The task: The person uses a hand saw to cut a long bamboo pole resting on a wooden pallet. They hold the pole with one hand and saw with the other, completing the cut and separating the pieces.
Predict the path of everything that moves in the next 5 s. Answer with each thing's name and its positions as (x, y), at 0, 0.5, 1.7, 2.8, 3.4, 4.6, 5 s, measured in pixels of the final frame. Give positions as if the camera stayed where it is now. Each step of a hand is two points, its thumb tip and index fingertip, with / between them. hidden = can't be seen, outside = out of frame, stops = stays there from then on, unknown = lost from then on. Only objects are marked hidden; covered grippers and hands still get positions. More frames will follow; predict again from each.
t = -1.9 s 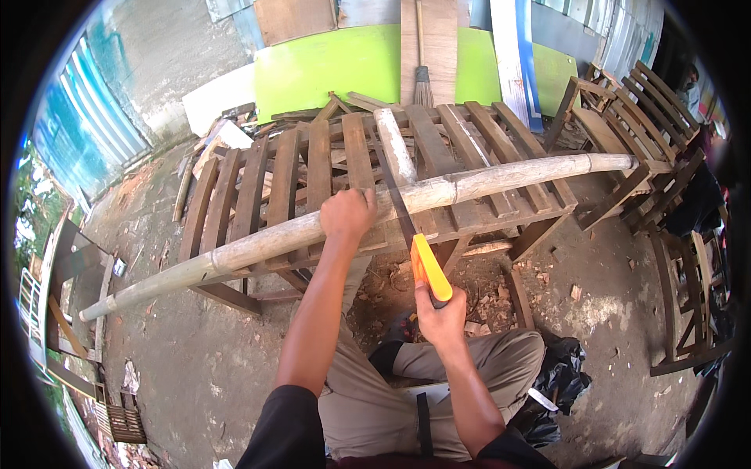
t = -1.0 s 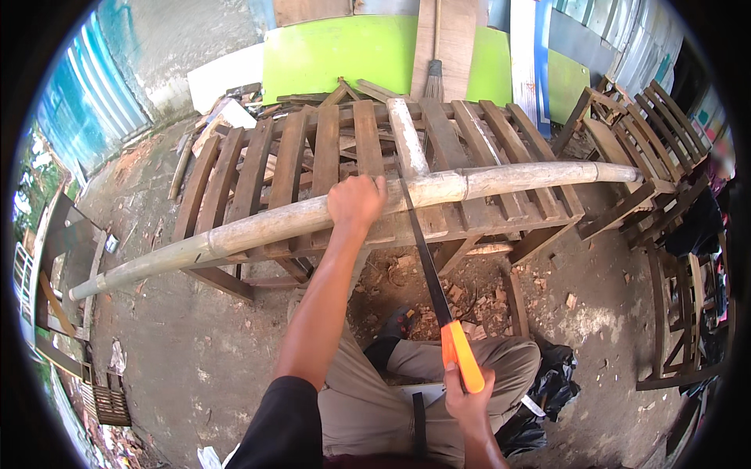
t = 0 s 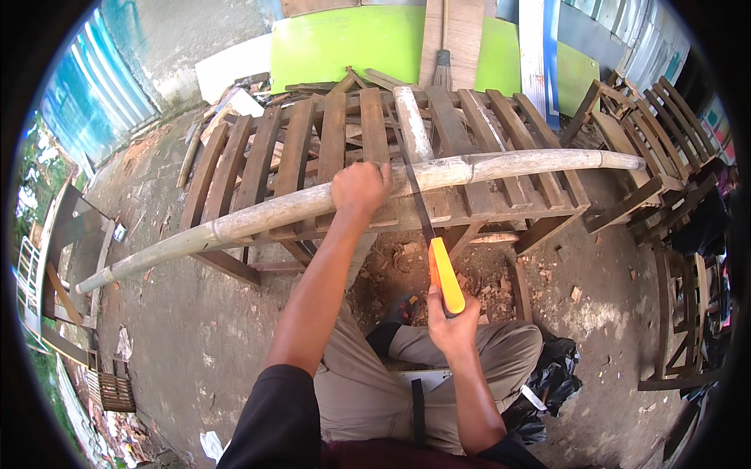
long split bamboo pole: (398, 182) (398, 176) (386, 184) (380, 164) (381, 164) (378, 158) (388, 161)
hand saw with orange handle: (428, 229) (442, 246) (451, 295) (421, 230) (428, 265) (423, 217) (461, 291)
left hand: (385, 165)/(369, 181) (386, 160)/(369, 176) (382, 200)/(353, 184) (375, 152)/(357, 157) (368, 143)/(359, 160) (360, 142)/(355, 158) (379, 156)/(357, 149)
right hand: (432, 289)/(432, 291) (437, 312)/(436, 320) (452, 354)/(453, 354) (423, 280)/(425, 292) (426, 322)/(428, 327) (428, 281)/(430, 290) (451, 357)/(453, 366)

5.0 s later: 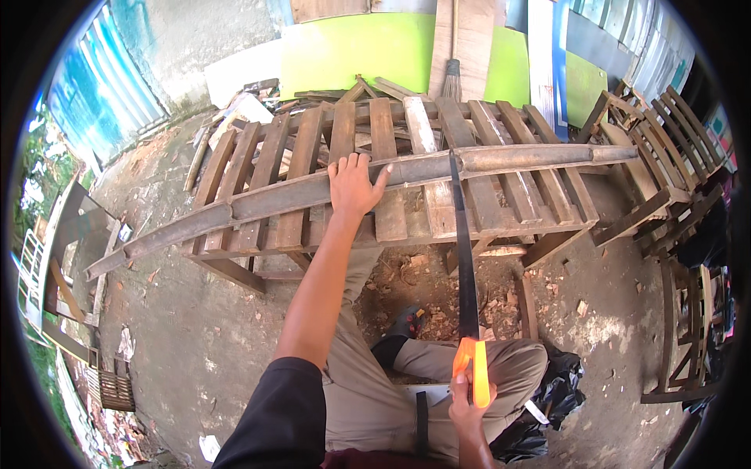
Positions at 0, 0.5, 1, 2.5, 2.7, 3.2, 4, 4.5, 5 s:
long split bamboo pole: (397, 174) (393, 188) (389, 192) (390, 194) (389, 196) (392, 179) (389, 172) stops
hand saw with orange handle: (468, 307) (459, 311) (445, 287) (420, 252) (422, 250) (419, 219) (433, 276) (420, 214) (435, 284)
left hand: (388, 169)/(366, 161) (388, 210)/(366, 173) (390, 199)/(366, 184) (373, 183)/(362, 195) (374, 183)/(362, 195) (379, 158)/(363, 177) (377, 152)/(363, 164) (382, 156)/(366, 166) (375, 150)/(361, 158)
right hand: (456, 373)/(457, 382) (453, 377)/(456, 383) (438, 355)/(438, 363) (414, 310)/(414, 317) (416, 309)/(416, 314) (414, 272)/(416, 286) (434, 334)/(432, 336) (413, 265)/(414, 272) (433, 346)/(434, 357)

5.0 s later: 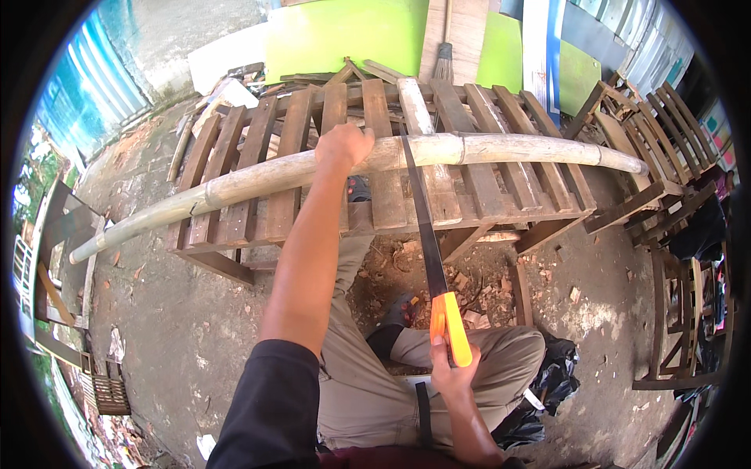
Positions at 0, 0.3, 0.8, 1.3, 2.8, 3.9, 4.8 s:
long split bamboo pole: (385, 154) (380, 152) (389, 157) (394, 150) (384, 154) (390, 160) (396, 181)
hand saw with orange handle: (434, 272) (435, 266) (417, 194) (421, 173) (412, 186) (438, 225) (445, 232)
left hand: (367, 132)/(352, 140) (367, 131)/(352, 143) (376, 139)/(359, 150) (374, 129)/(362, 137) (370, 136)/(352, 149) (372, 145)/(352, 159) (375, 173)/(355, 173)
right hand: (434, 337)/(435, 348) (437, 334)/(435, 342) (409, 252)/(408, 261) (429, 240)/(430, 256) (409, 242)/(410, 246) (434, 297)/(432, 306) (439, 293)/(438, 296)

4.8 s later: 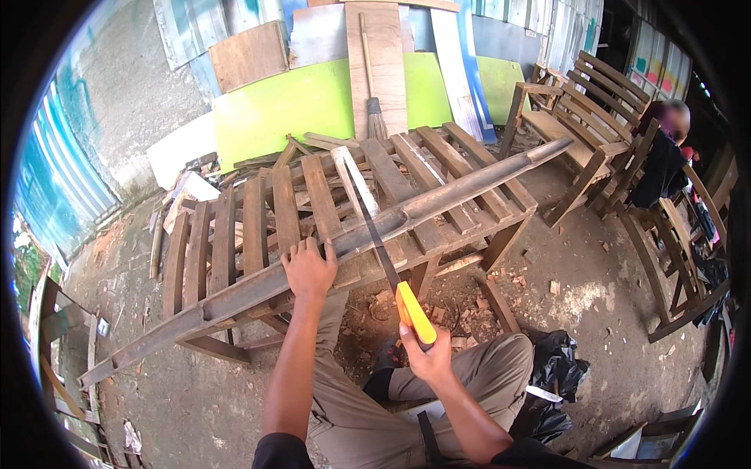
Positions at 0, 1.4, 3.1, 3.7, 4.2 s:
hand saw with orange handle: (393, 276) (383, 292) (437, 327) (429, 314) (423, 322)
left hand: (328, 242)/(312, 245) (327, 236)/(318, 251) (337, 244)/(304, 259) (320, 227)/(309, 228) (335, 218)/(325, 228)
right hand: (402, 327)/(404, 330) (401, 340)/(407, 346) (447, 385)/(450, 388) (437, 376)/(439, 380) (433, 384)/(435, 384)

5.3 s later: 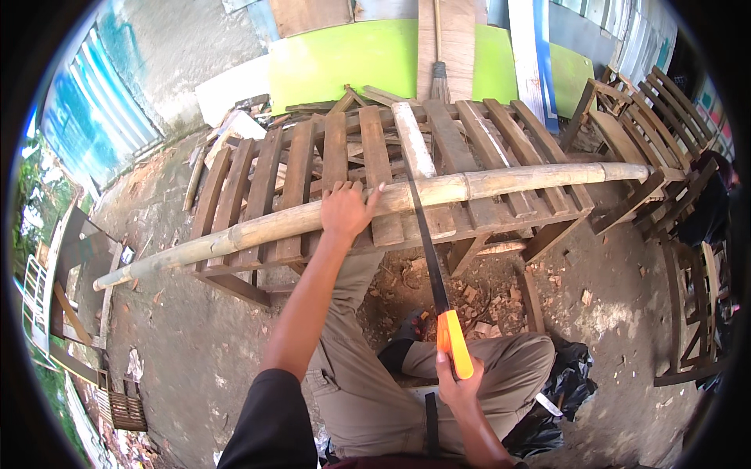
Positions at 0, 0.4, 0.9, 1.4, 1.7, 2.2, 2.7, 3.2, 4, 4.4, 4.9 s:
long split bamboo pole: (393, 197) (390, 199) (387, 196) (388, 202) (391, 208) (394, 202) (394, 202) (387, 190) (381, 181) (384, 188) (384, 194)
hand saw with orange handle: (440, 293) (431, 252) (418, 229) (422, 223) (416, 205) (426, 227) (437, 297) (436, 279) (431, 239) (432, 259) (419, 219)
left hand: (379, 189)/(355, 193) (372, 185)/(359, 195) (366, 184)/(356, 191) (366, 188)/(358, 196) (369, 197)/(363, 205) (371, 191)/(363, 196) (392, 213)/(363, 197) (391, 208)/(357, 191) (359, 200)/(355, 188) (356, 205)/(358, 194) (356, 213)/(360, 197)
right hand: (439, 353)/(441, 355) (434, 296)/(437, 307) (421, 279)/(423, 285) (427, 271)/(431, 287) (427, 243)/(433, 263) (424, 277)/(424, 288) (432, 346)/(434, 348) (438, 337)/(438, 340) (439, 294)/(439, 305) (432, 314)/(435, 316) (422, 274)/(424, 291)

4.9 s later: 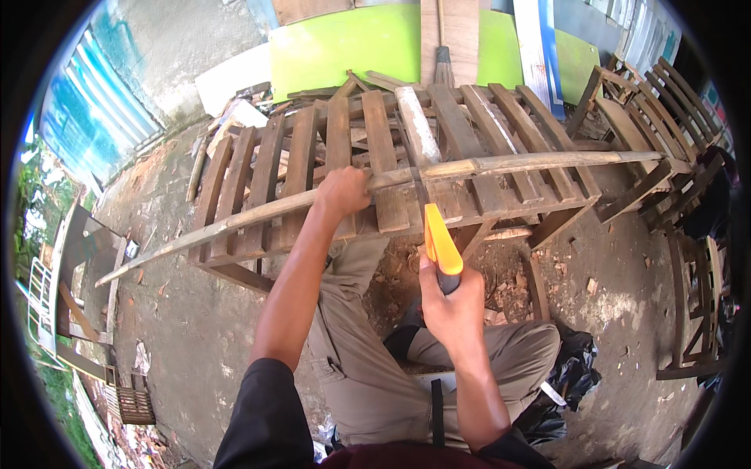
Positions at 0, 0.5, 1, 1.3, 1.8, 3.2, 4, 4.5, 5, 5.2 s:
hand saw with orange handle: (425, 205) (439, 247) (443, 248) (444, 254) (464, 289) (433, 230) (450, 283) (457, 288) (435, 237) (445, 244)
left hand: (359, 199)/(364, 182) (372, 182)/(363, 173) (380, 176)/(360, 168) (380, 175)/(363, 169) (390, 195)/(368, 178) (376, 198)/(366, 187) (373, 201)/(366, 189) (391, 204)/(369, 189) stops
right hand: (427, 261)/(430, 279) (432, 310)/(432, 316) (449, 312)/(450, 325) (448, 320)/(449, 329) (472, 360)/(473, 368) (434, 291)/(432, 294) (455, 350)/(457, 358) (462, 345)/(462, 353) (431, 290)/(432, 295) (450, 312)/(451, 315)

